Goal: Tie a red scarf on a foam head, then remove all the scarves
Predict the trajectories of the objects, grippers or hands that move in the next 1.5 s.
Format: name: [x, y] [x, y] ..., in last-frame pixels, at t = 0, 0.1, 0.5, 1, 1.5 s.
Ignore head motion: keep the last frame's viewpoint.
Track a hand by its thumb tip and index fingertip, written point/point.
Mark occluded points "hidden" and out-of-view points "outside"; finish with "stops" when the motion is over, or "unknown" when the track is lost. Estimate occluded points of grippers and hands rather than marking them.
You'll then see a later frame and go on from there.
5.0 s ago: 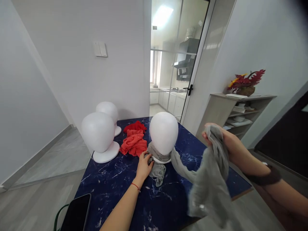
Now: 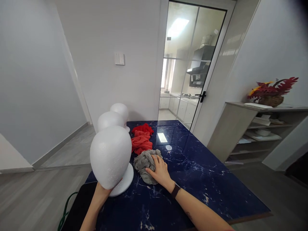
right hand: [147, 169]/[152, 156] [147, 169]/[152, 155] [159, 159]/[157, 154] [182, 150]/[179, 151] [184, 157]/[182, 158]

